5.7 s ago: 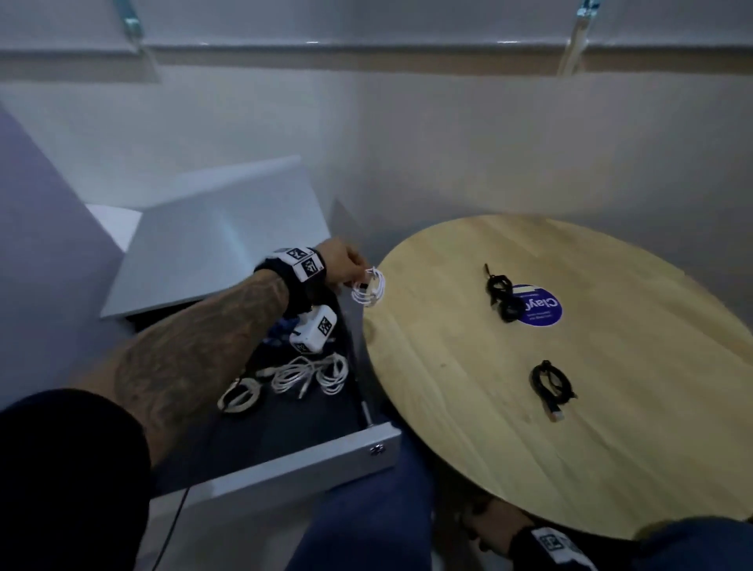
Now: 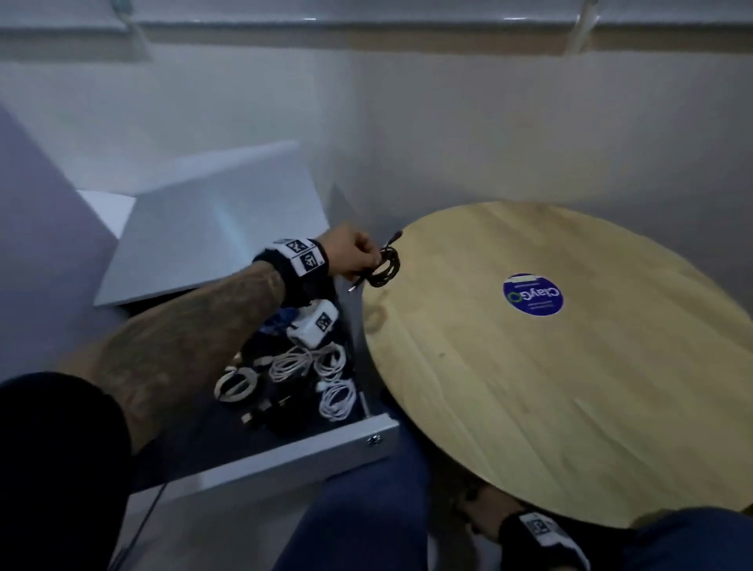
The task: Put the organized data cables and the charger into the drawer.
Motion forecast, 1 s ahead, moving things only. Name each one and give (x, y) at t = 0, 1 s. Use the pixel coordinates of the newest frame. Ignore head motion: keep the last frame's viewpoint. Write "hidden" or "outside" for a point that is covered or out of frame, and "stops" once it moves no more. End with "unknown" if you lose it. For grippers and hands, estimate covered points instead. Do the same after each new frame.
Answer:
white cabinet drawer: (265, 477) (239, 452)

